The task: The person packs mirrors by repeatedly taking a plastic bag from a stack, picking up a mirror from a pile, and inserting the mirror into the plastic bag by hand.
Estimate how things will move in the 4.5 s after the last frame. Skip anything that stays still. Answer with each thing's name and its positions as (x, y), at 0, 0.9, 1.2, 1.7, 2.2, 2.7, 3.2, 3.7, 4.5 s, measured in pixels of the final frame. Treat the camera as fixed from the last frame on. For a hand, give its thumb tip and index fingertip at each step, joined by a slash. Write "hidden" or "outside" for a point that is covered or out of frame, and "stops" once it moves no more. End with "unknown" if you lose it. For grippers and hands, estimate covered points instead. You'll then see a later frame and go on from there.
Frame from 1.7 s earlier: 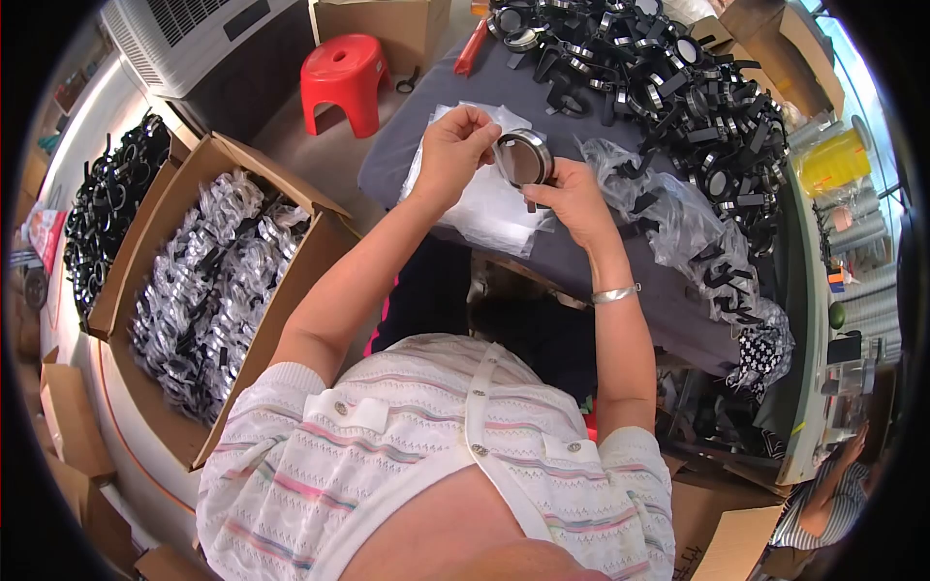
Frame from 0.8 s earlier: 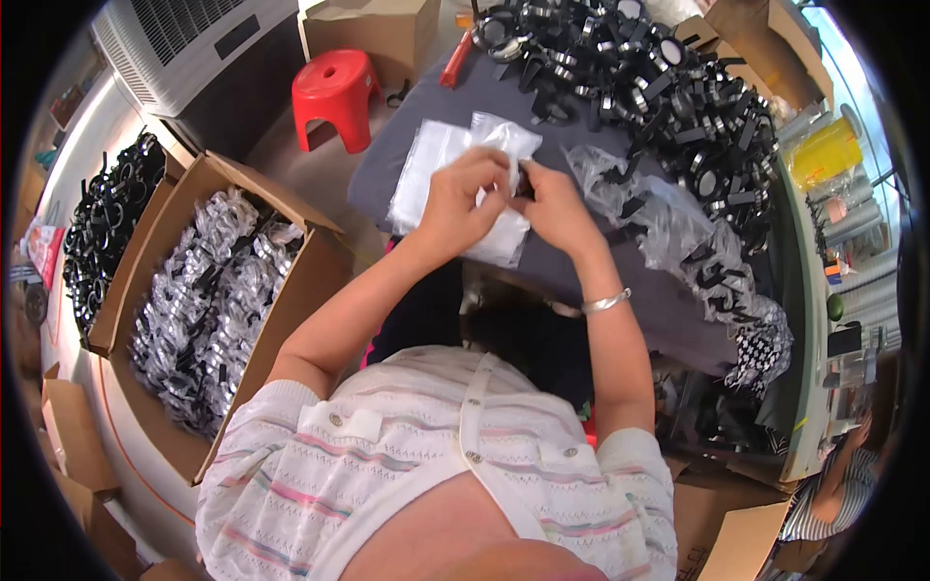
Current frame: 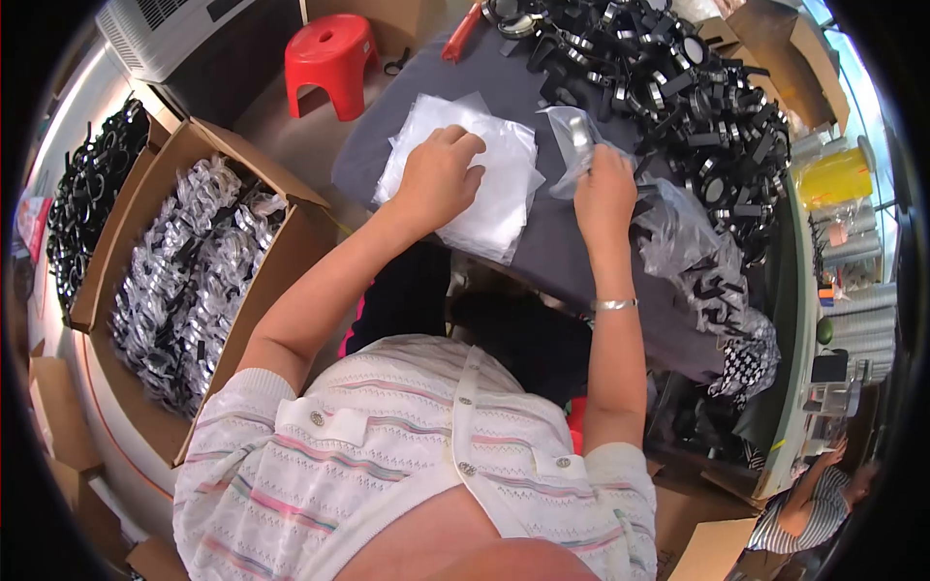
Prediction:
round black mirror with chrome rim: (561, 90) (560, 86) (554, 91) (566, 119) (558, 114) (552, 80) (558, 210) (583, 207) (552, 171)
clear plastic bag: (577, 145) (608, 154) stops
clear plastic bag: hidden hidden hidden hidden hidden hidden (476, 145) (485, 168) (491, 182)
left hand: (481, 171)/(482, 151) (505, 201)/(492, 190) (500, 188)/(495, 186) (501, 189)/(493, 189) (499, 187)/(490, 187) (489, 180)/(485, 181) (493, 190)/(490, 185) (504, 171)/(490, 170) (513, 127)/(510, 130)
right hand: (586, 169)/(587, 162) (560, 79)/(570, 82) (551, 91)/(553, 91) (547, 100)/(555, 116) (537, 116)/(548, 109) (548, 95)/(551, 93) (561, 231)/(571, 223) (568, 232)/(580, 228) (541, 202)/(538, 183)

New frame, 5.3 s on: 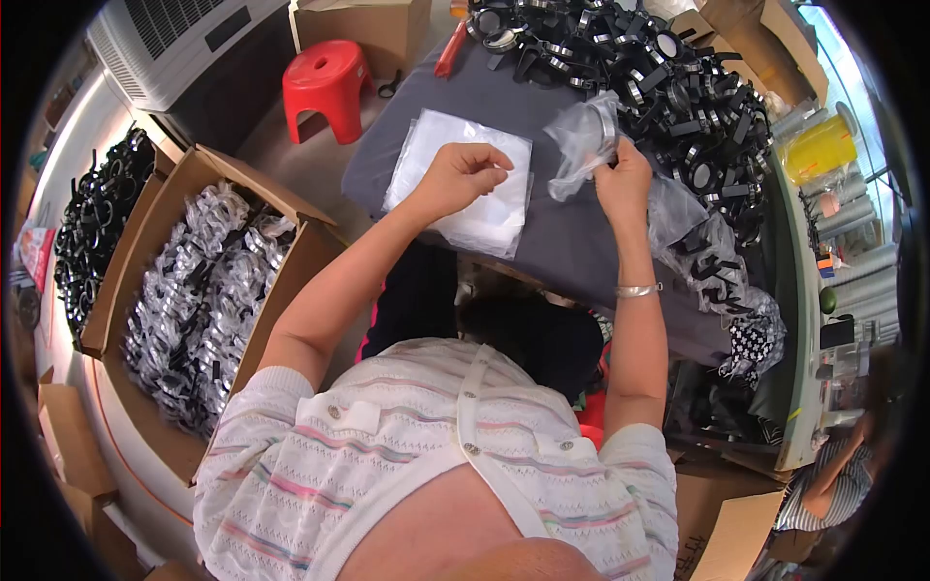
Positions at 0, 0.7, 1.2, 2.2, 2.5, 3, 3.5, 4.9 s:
round black mirror with chrome rim: (600, 135) (567, 133) (601, 147) (592, 176) stops
round black mirror with chrome rim: hidden hidden hidden (670, 59) (584, 155) (577, 218) (563, 232) (524, 141)
clear plastic bag: (584, 142) (550, 150) (591, 146) (593, 161) stops
clear plastic bag: hidden hidden hidden hidden hidden (465, 182) (478, 181) (497, 173)
left hand: (502, 174)/(508, 173) (544, 205)/(538, 215) (495, 183)/(493, 172) (493, 182)/(489, 175) (498, 190)/(493, 181) (534, 207)/(509, 192) (504, 180)/(497, 179) (491, 150)/(494, 152)
right hand: (588, 151)/(604, 157) (570, 154)/(573, 140) (599, 185)/(604, 179) (664, 57)/(674, 54) (607, 184)/(603, 156) (575, 251)/(586, 220) (559, 256)/(573, 243) (527, 161)/(517, 153)

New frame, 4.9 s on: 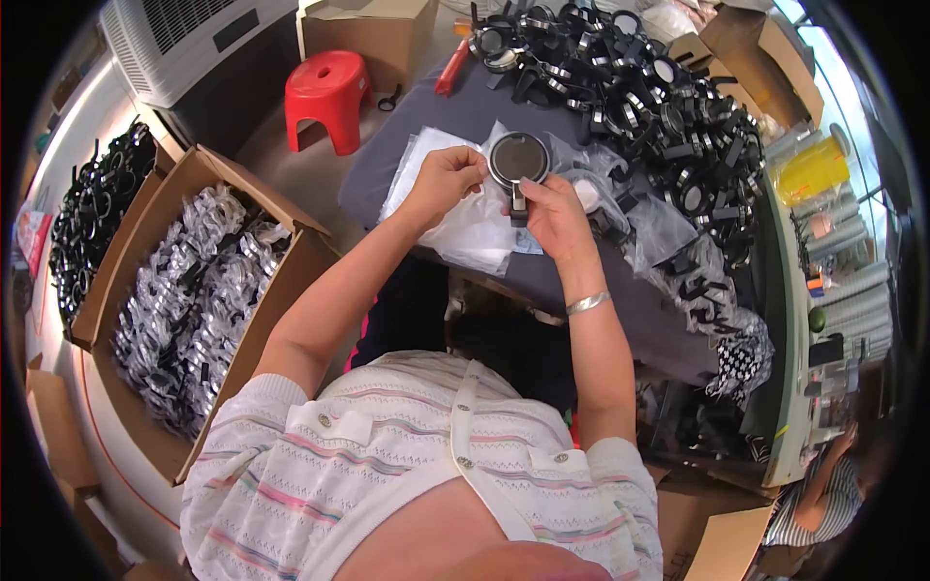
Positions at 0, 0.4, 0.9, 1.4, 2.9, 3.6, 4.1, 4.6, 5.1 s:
round black mirror with chrome rim: (519, 161) (524, 197) (533, 163) (637, 178) hidden hidden hidden hidden hidden
round black mirror with chrome rim: hidden hidden hidden hidden (667, 115) (710, 105) (581, 194) (568, 210) (534, 166)
clear plastic bag: (491, 192) (497, 171) (535, 176) (629, 179) stops
clear plastic bag: hidden hidden hidden hidden hidden (469, 193) (487, 193) (493, 179) (489, 207)
left hand: (487, 169)/(489, 171) (504, 203)/(505, 198) (491, 173)/(492, 167) (510, 224)/(505, 207) (506, 195)/(501, 198) (503, 197)/(497, 197) (497, 191)/(487, 188) (501, 188)/(493, 193) (510, 163)/(513, 168)
right hand: (521, 181)/(512, 173) (505, 213)/(503, 205) (540, 178)/(537, 164) (639, 197)/(648, 189) (657, 123)/(665, 117) (717, 103)/(715, 115) (582, 205)/(599, 206) (562, 240)/(567, 231) (534, 187)/(532, 170)

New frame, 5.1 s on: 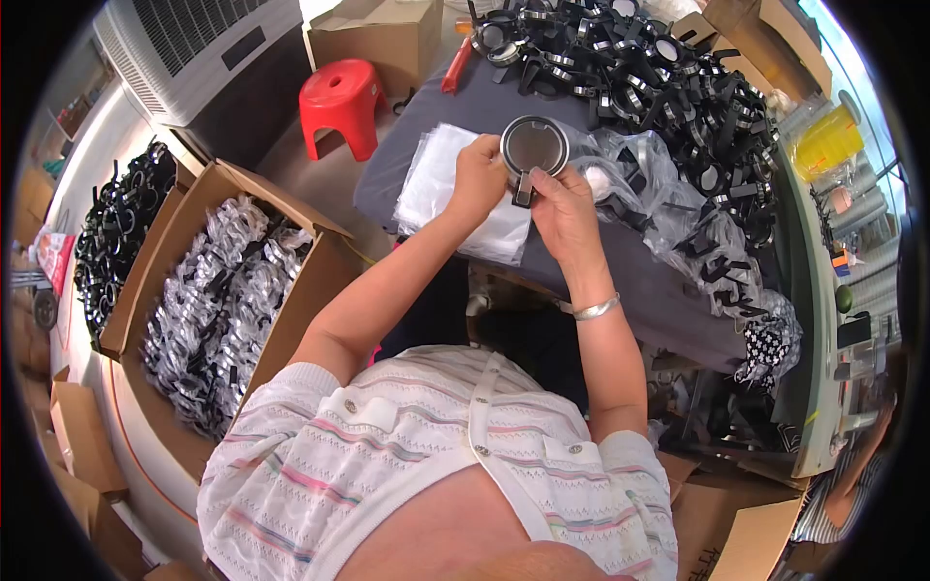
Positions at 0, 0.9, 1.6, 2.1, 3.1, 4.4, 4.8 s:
round black mirror with chrome rim: (533, 150) (548, 175) (600, 110) (559, 125) (555, 133) stops
round black mirror with chrome rim: hidden hidden hidden hidden (724, 81) (695, 64) (659, 42)
clear plastic bag: (497, 196) (507, 191) (593, 135) (551, 133) stops
left hand: (514, 151)/(519, 156) (531, 130)/(527, 143) (519, 173)/(518, 177) (518, 205)/(504, 204) stops
right hand: (537, 171)/(534, 155) (545, 205)/(549, 195) (587, 129)/(588, 124) (564, 117)/(561, 113) (728, 97)/(732, 79) (691, 62)/(704, 71) (666, 36)/(670, 44)

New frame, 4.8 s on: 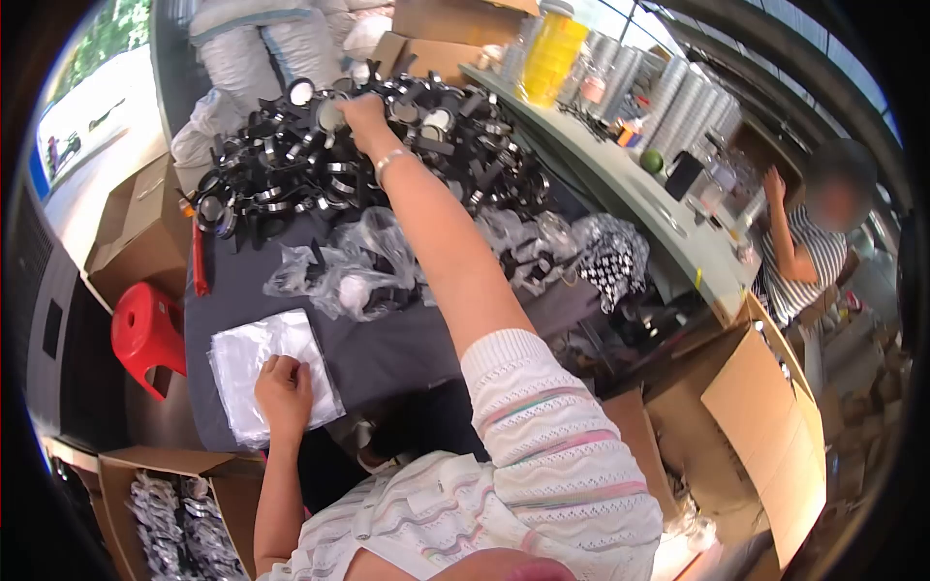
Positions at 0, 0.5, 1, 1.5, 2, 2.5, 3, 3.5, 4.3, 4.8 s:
round black mirror with chrome rim: (333, 115) (320, 250) (384, 345) (370, 328) (301, 319) (303, 315) (294, 321) (319, 283) (304, 305) (281, 319)
clear plastic bag: hidden hidden (272, 376) (276, 372) (272, 365) (269, 380) (271, 372) (276, 370) (277, 370) (300, 380)
left hand: (303, 367)/(298, 373) (326, 370)/(301, 368) (296, 369)/(295, 367) (295, 357)/(291, 355) (299, 370)/(296, 364) outside (310, 362)/(298, 364) (287, 358)/(281, 361) (247, 350)/(248, 353) (267, 346)/(265, 344)
right hand: (335, 104)/(343, 107) (315, 257)/(341, 249) (393, 374)/(396, 353) (376, 366)/(382, 353) (305, 345)/(311, 343) (306, 344)/(312, 342) (306, 349)/(316, 342) (315, 316)/(307, 311) (306, 334)/(297, 328) (285, 346)/(273, 339)

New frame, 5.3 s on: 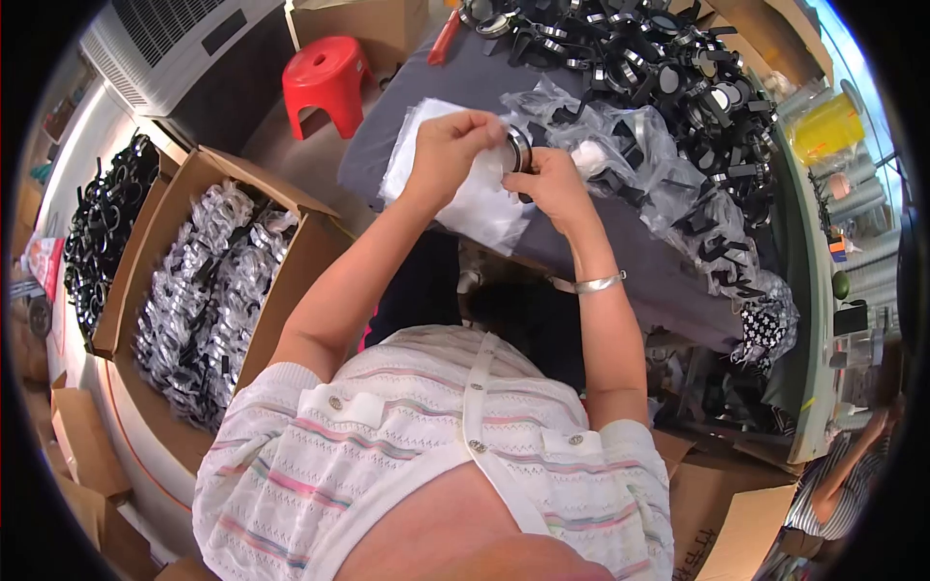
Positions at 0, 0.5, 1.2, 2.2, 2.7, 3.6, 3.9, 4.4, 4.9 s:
round black mirror with chrome rim: (516, 151) (539, 70) (513, 88) (516, 90) (516, 90) (516, 90) (516, 90) (516, 90) hidden
round black mirror with chrome rim: hidden hidden hidden (688, 69) (581, 161) (582, 144) (596, 148) (536, 170) (527, 120)
clear plastic bag: (494, 177) (533, 91) (515, 87) stops
clear plastic bag: hidden hidden hidden (460, 161) (468, 165) (502, 180) (508, 170) (510, 168) (529, 139)
left hand: (499, 128)/(501, 127) (489, 169)/(503, 146) (517, 203)/(503, 191) (500, 178)/(499, 175) (511, 171)/(506, 167) (517, 142)/(514, 137) (511, 117)/(507, 114) (523, 117)/(519, 113) (529, 202)/(529, 201)
right hand: (501, 181)/(505, 171) (536, 88)/(533, 78) (536, 104)/(531, 96) (672, 73)/(683, 79) (571, 182)/(579, 180) (580, 168)/(569, 151) (592, 172)/(583, 151) (534, 208)/(535, 197) (534, 147)/(531, 135)

